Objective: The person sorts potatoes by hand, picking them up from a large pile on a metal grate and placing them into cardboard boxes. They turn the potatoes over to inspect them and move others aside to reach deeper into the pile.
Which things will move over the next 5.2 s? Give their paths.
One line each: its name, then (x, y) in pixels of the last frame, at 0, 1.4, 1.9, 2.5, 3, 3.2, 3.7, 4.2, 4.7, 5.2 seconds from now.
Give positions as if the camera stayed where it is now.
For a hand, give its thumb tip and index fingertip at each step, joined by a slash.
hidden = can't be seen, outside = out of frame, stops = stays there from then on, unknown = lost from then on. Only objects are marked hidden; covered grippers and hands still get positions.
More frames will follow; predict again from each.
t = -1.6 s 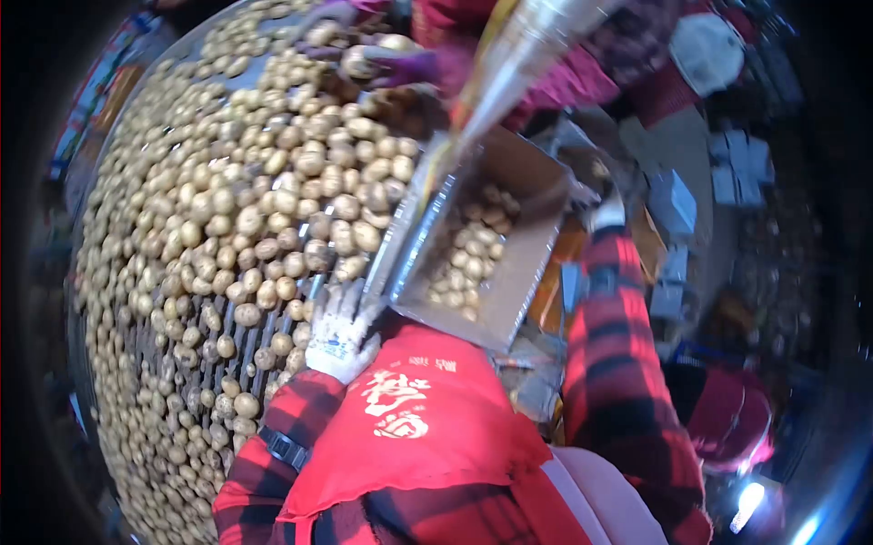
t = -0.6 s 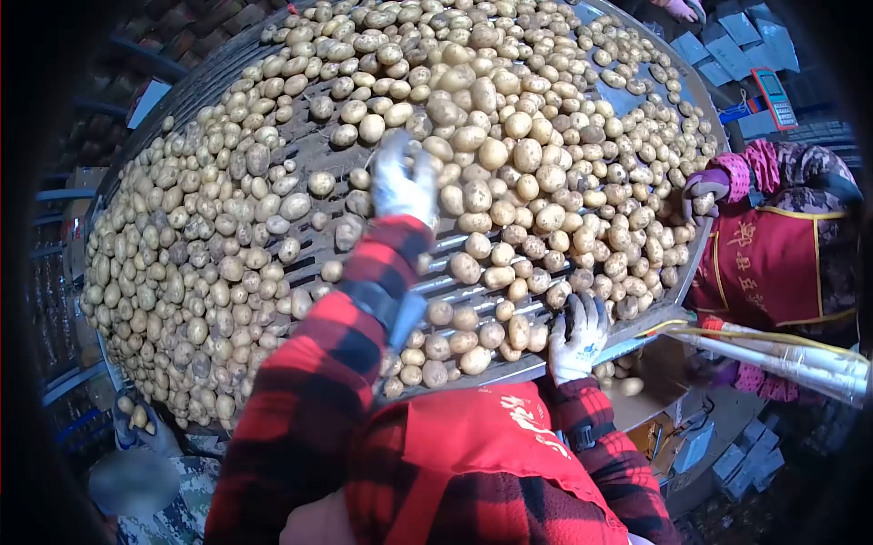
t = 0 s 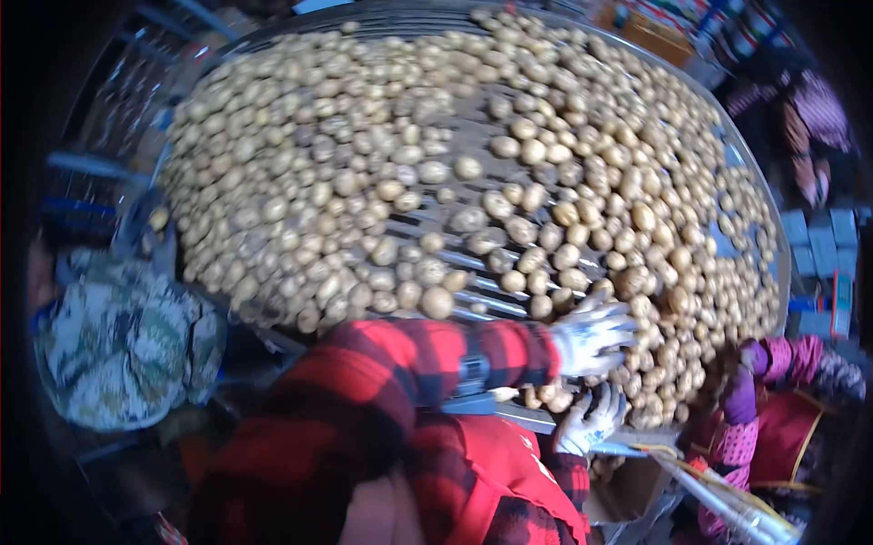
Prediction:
left hand: (613, 360)/(632, 340) (204, 95)/(211, 94) (286, 100)/(309, 107) (479, 280)/(498, 242) (228, 286)/(223, 274) (229, 288)/(228, 282) (260, 280)/(253, 268) (433, 225)/(433, 203) (365, 351)/(389, 310) (504, 269)/(534, 228)
right hand: (590, 395)/(605, 384) (242, 83)/(253, 74) (341, 105)/(349, 98) (556, 225)/(552, 179) (229, 264)/(220, 245) (219, 278)/(222, 264) (261, 264)/(273, 258) (466, 216)/(468, 182) (405, 378)/(426, 339) (504, 287)/(546, 253)

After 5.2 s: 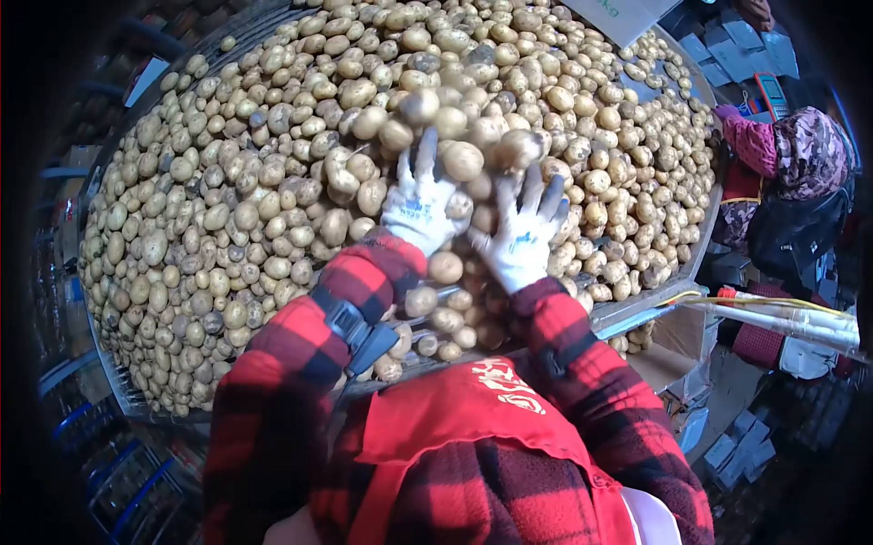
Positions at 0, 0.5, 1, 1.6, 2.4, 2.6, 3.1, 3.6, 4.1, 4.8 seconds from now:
round tan potato: hidden hidden hidden (605, 306) (629, 356) (651, 390) hidden hidden hidden hidden
small yellow potato: hidden hidden hidden hidden (622, 331) (654, 367) hidden hidden hidden hidden
left hand: (460, 214)/(467, 160) (515, 118)/(487, 77) (498, 159)/(479, 122) (559, 229)/(561, 208) (608, 345)/(621, 313) (577, 378)/(590, 362) (496, 362)/(506, 345) (427, 342)/(428, 320) (480, 67)/(482, 41) (479, 85)/(456, 63)
right hand: (471, 231)/(494, 177) (573, 178)/(608, 137) (541, 274)/(539, 240) (615, 280)/(605, 268) (621, 355)/(626, 319) (664, 371)/(665, 358) (518, 237)/(497, 198) (358, 212)/(365, 190) (542, 249)/(516, 252) (535, 256)/(507, 255)

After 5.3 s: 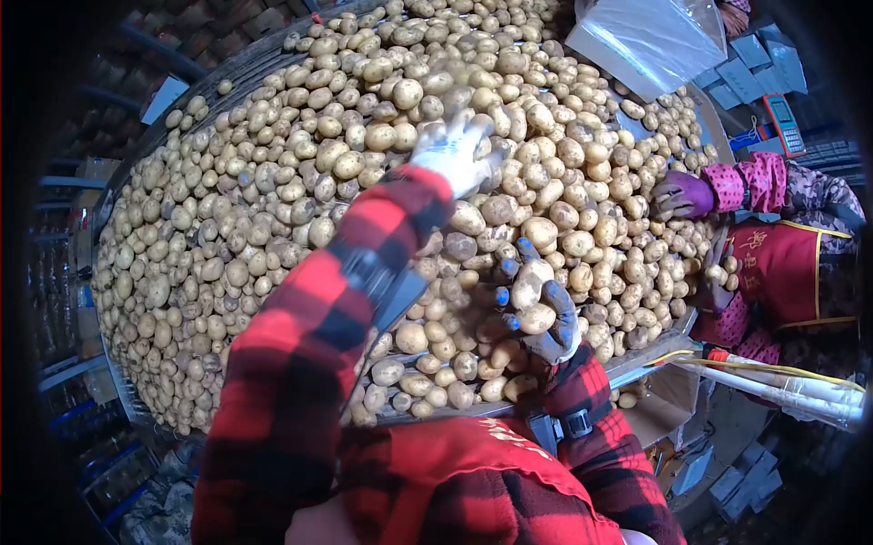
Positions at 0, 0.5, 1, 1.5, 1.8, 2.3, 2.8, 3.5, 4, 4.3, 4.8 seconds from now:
oval tan potato: (535, 319) (551, 329) (637, 418) hidden hidden hidden hidden hidden hidden hidden hidden
oblong pale potato: (529, 283) (569, 298) hidden hidden hidden hidden hidden hidden hidden hidden hidden
round yellow potato: hidden hidden (416, 138) (584, 428) (580, 466) (577, 471) hidden hidden hidden hidden hidden
oval yellow potato: hidden hidden hidden hidden (544, 232) (639, 479) hidden hidden hidden hidden hidden
potato with a dark spot: hidden hidden (504, 367) (504, 367) (504, 367) (504, 367) (504, 367) (504, 367) (504, 367) (504, 367) (492, 341)
left hand: (502, 158)/(489, 123) (467, 99)/(457, 71) (434, 148)/(419, 120) (555, 250)/(560, 232) (555, 236)/(558, 218) (619, 452)/(644, 439) (514, 447)/(538, 446) (420, 337)/(423, 296) (462, 206)/(470, 169) (462, 200)/(479, 165) (452, 221)/(468, 184)
right hand: (555, 284)/(523, 250) (611, 294)/(545, 260) (656, 417)/(653, 405) (604, 433)/(597, 406) (598, 452)/(586, 442) (595, 473)/(591, 450) (564, 509)/(572, 498) (465, 344)/(461, 302) (488, 193)/(477, 158) (540, 199)/(537, 159) (491, 374)/(498, 348)

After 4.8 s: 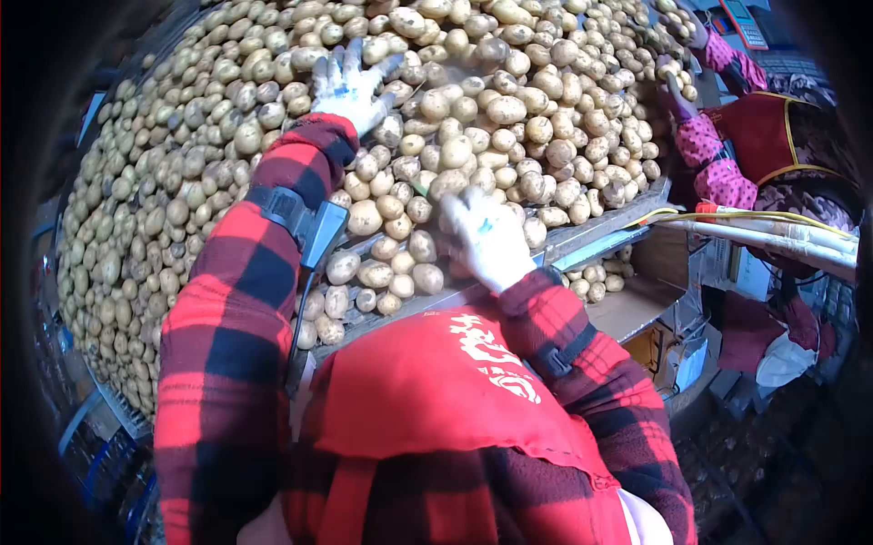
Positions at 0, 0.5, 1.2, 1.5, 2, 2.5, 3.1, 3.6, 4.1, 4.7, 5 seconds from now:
dirt-speckled potato: hidden hidden hidden hidden hidden (421, 153) (391, 207) (397, 243) (397, 262) (387, 319) (593, 284)
left hand: (385, 94)/(395, 55) (321, 237)/(308, 206) (320, 238)/(305, 202) (320, 235)/(304, 202) (386, 135)/(407, 115) (416, 158)/(418, 135) (357, 195)/(370, 192) (347, 214)/(389, 227) (410, 274)/(391, 256) (389, 280)/(419, 280) (387, 252)/(401, 243)
right hand: (455, 239)/(455, 206) (568, 248)/(588, 215) (476, 50)/(479, 12) (299, 85)/(294, 63) (510, 160)/(489, 162) (575, 219)/(566, 205) (412, 187)/(395, 182) (389, 278)/(395, 206) (397, 292)/(385, 214) (376, 354)/(339, 275) (571, 286)/(597, 240)

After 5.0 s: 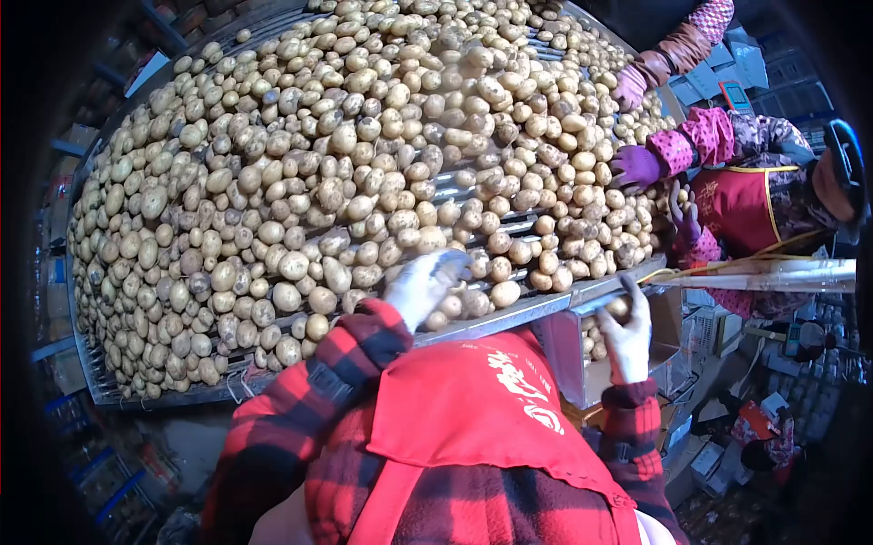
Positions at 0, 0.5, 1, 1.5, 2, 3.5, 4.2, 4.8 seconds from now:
left hand: (463, 261)/(465, 263) (407, 104)/(403, 97) (336, 75)/(336, 72) (373, 86)/(373, 87) (554, 191)/(551, 166) (436, 167)/(430, 161) (490, 212)/(493, 189) (411, 240)/(417, 229)
right hand: (600, 312)/(620, 276) (497, 167)/(493, 125) (478, 43)/(476, 20) (405, 87)/(402, 89) (543, 148)/(540, 127) (440, 159)/(430, 143) (556, 193)/(557, 170) (421, 191)/(421, 170)

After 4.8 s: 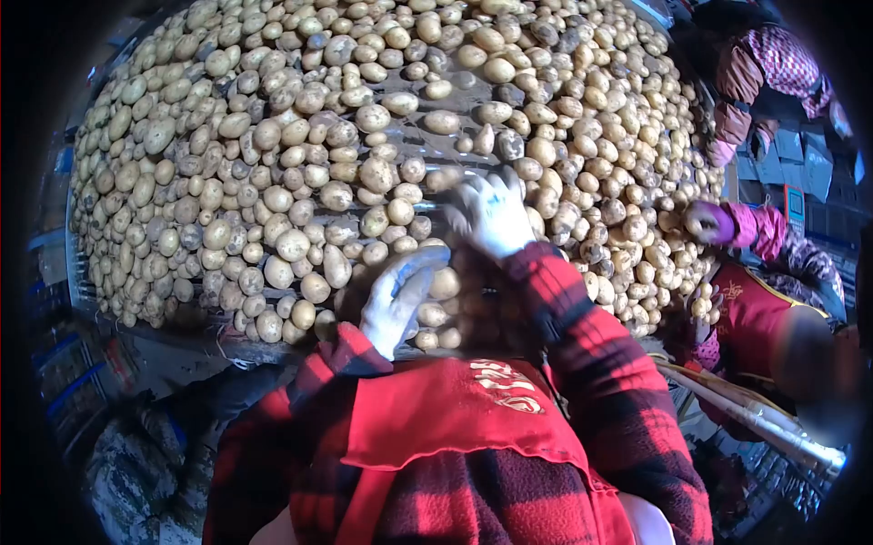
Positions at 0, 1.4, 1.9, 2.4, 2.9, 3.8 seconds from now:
handful of small potatoes: hidden hidden (364, 274) (353, 251) (343, 241) (314, 236)
left hand: (427, 272)/(438, 255) (327, 262)/(347, 239) (347, 259)/(377, 255) (336, 227)/(348, 236) (336, 219)/(353, 202) (308, 201)/(329, 181)
right hand: (455, 205)/(462, 181) (329, 140)/(325, 129) (434, 271)/(414, 245) (408, 131)/(411, 120) (404, 150)/(408, 142) (351, 134)/(357, 126)

